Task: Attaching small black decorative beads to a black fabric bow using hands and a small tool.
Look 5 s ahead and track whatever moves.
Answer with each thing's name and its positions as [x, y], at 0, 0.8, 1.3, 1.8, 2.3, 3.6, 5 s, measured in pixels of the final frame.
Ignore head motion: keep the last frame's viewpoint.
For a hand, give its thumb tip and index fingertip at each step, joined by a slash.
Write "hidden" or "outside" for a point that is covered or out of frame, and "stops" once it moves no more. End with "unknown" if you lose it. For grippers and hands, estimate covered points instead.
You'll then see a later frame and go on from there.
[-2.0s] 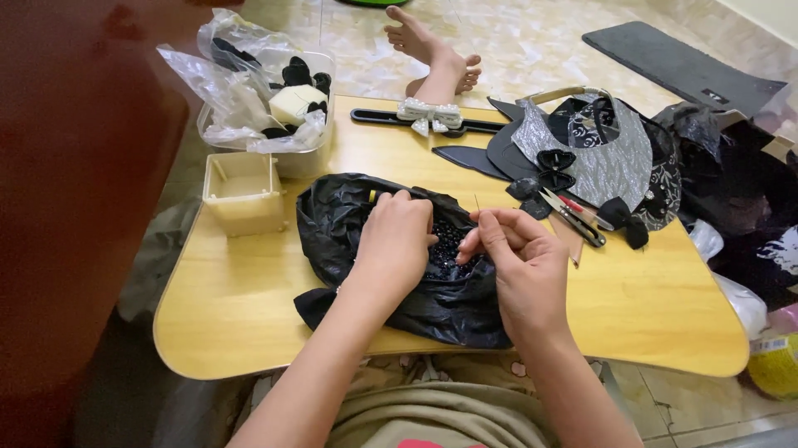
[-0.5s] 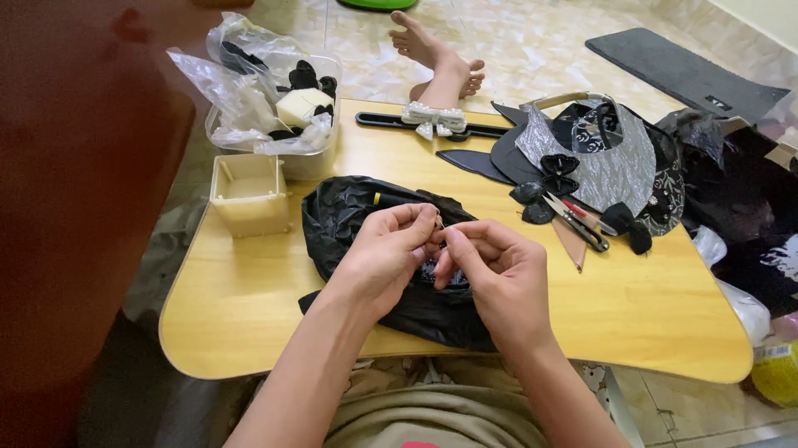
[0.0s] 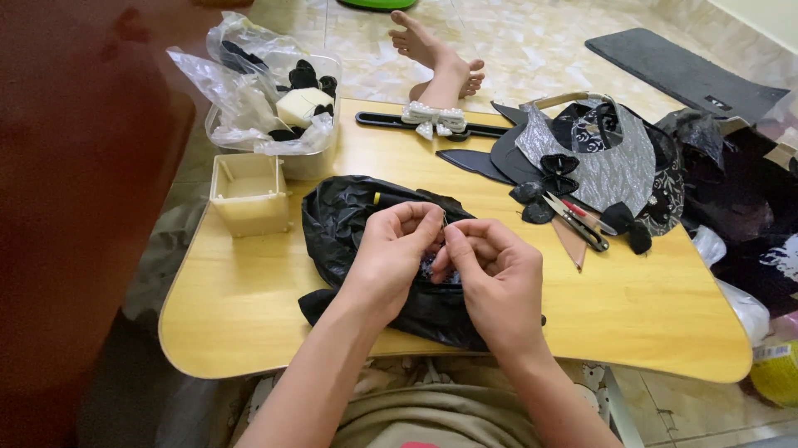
left hand: [441, 209]/[448, 218] [428, 196]/[437, 202] [426, 198]/[434, 201] [430, 197]/[422, 194] [430, 195]/[414, 197] [463, 223]/[448, 217] [451, 243]/[455, 252]
right hand: [450, 229]/[440, 232] [440, 234]/[430, 238] [441, 233]/[431, 237] [439, 236]/[429, 240] [444, 233]/[434, 238] [458, 223]/[448, 219] [536, 204]/[526, 209]

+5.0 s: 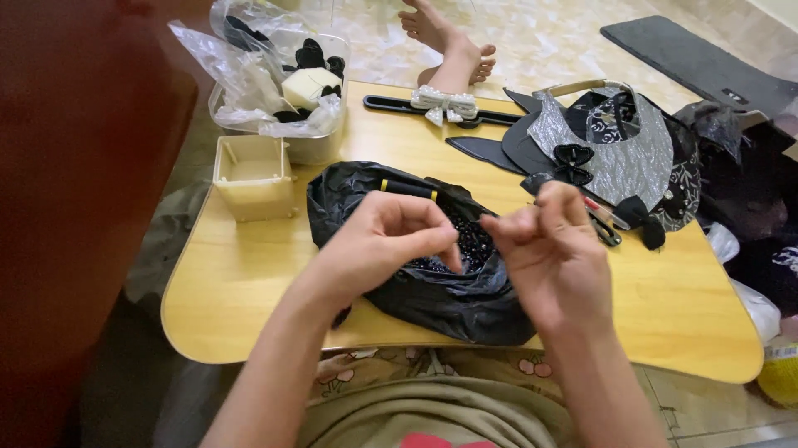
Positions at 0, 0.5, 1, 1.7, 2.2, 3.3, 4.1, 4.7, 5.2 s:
black fabric bow with beaded edge: [340, 316] [358, 309] [385, 277] [424, 232] [432, 234] [442, 240] [409, 224] [368, 206] [395, 204]
thin sewing needle: hidden hidden hidden hidden hidden [495, 222] hidden hidden [421, 192]
left hand: [462, 235]/[465, 245] [436, 240]/[433, 250] [434, 230]/[429, 242] [431, 227]/[432, 198] [444, 236]/[449, 206] [455, 231]/[454, 223] [432, 212]/[431, 219] [376, 187]/[377, 191] [401, 188]/[402, 189]
right hand: [551, 197]/[540, 202] [520, 200]/[516, 190] [450, 235]/[447, 253] [458, 233]/[459, 225] [457, 227]/[466, 219] [474, 231]/[480, 221] [482, 219]/[490, 225] [569, 162]/[558, 174] [429, 201]/[431, 218]

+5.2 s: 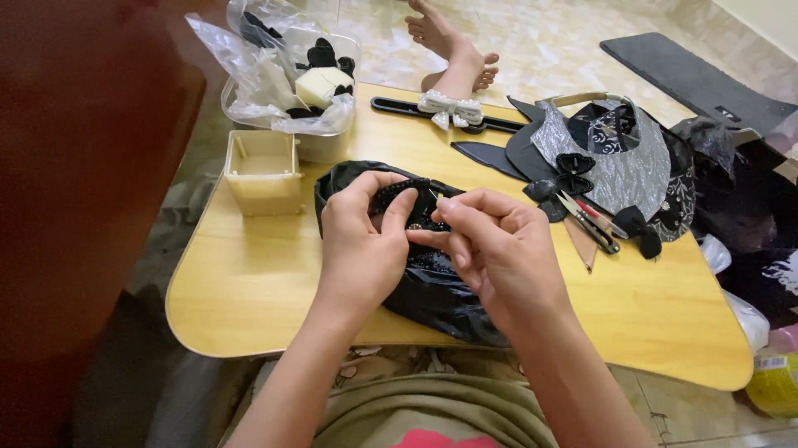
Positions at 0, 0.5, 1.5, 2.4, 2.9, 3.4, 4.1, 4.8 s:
black fabric bow with beaded edge: [405, 207] [407, 206] [409, 205] [424, 213] [423, 210] [457, 235] [422, 219] [431, 226]
left hand: [411, 191]/[411, 192] [417, 195]/[415, 194] [419, 193]/[416, 193] [431, 201]/[439, 196] [436, 198]/[445, 194] [455, 224]/[475, 223] [439, 232]/[429, 198] [454, 234]/[433, 216]
right hand: [441, 205]/[443, 222] [436, 205]/[440, 222] [438, 203]/[441, 223] [446, 206]/[438, 217] [440, 208]/[436, 218] [469, 206]/[463, 211] [580, 171]/[553, 190] [459, 225]/[457, 230]

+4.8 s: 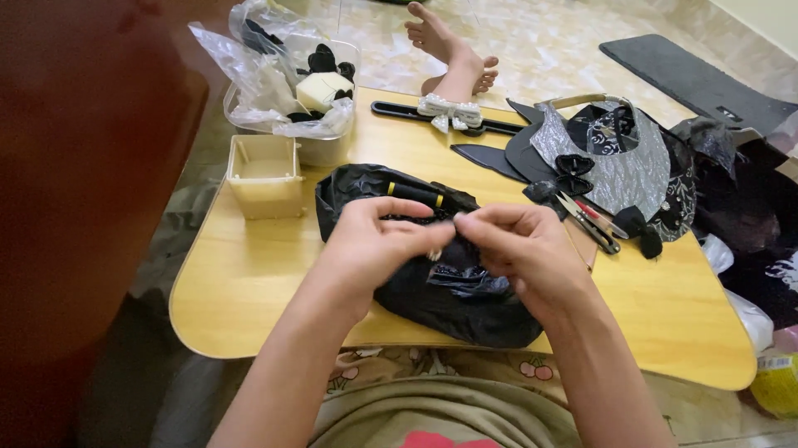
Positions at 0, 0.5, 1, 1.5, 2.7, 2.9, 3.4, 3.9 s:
black fabric bow with beaded edge: [430, 227] [439, 218] [431, 212] [436, 214] [439, 218] [439, 218] [433, 218] [409, 222]
left hand: [453, 233]/[433, 217] [473, 217]/[466, 221] [460, 212]/[447, 211] [468, 221]/[456, 218] [468, 225]/[462, 221] [469, 224]/[462, 220] [466, 225]/[456, 220] [429, 237]/[438, 247]
right hand: [458, 225]/[456, 230] [471, 194]/[470, 210] [489, 213]/[481, 220] [479, 219]/[480, 217] [482, 222]/[482, 220] [480, 220]/[476, 217] [493, 215]/[488, 198] [553, 180]/[539, 181]

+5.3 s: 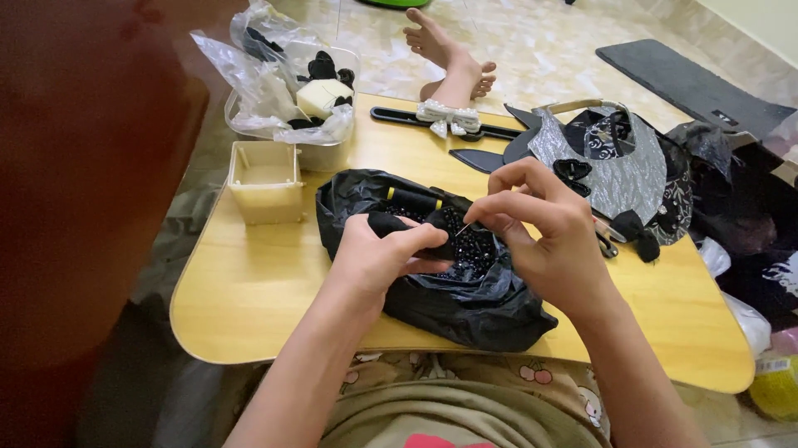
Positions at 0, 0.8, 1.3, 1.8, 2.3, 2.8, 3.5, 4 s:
black fabric bow with beaded edge: [415, 233] [417, 233] [417, 233] [419, 235] [419, 235] [419, 235] [399, 208] [426, 222]
thin sewing needle: [463, 229] [462, 239] [460, 240] [464, 245] [462, 241] [455, 247] [441, 221] hidden
left hand: [448, 235]/[435, 239] [448, 236]/[420, 237] [447, 239]/[416, 244] [450, 243]/[423, 242] [452, 239]/[427, 244] [451, 238]/[424, 242] [427, 205]/[414, 204] [451, 241]/[418, 222]
right hand: [483, 203]/[468, 219] [489, 211]/[469, 228] [483, 211]/[467, 225] [481, 217]/[466, 232] [479, 222]/[467, 231] [477, 224]/[466, 228] [444, 227]/[454, 233] [457, 227]/[458, 240]

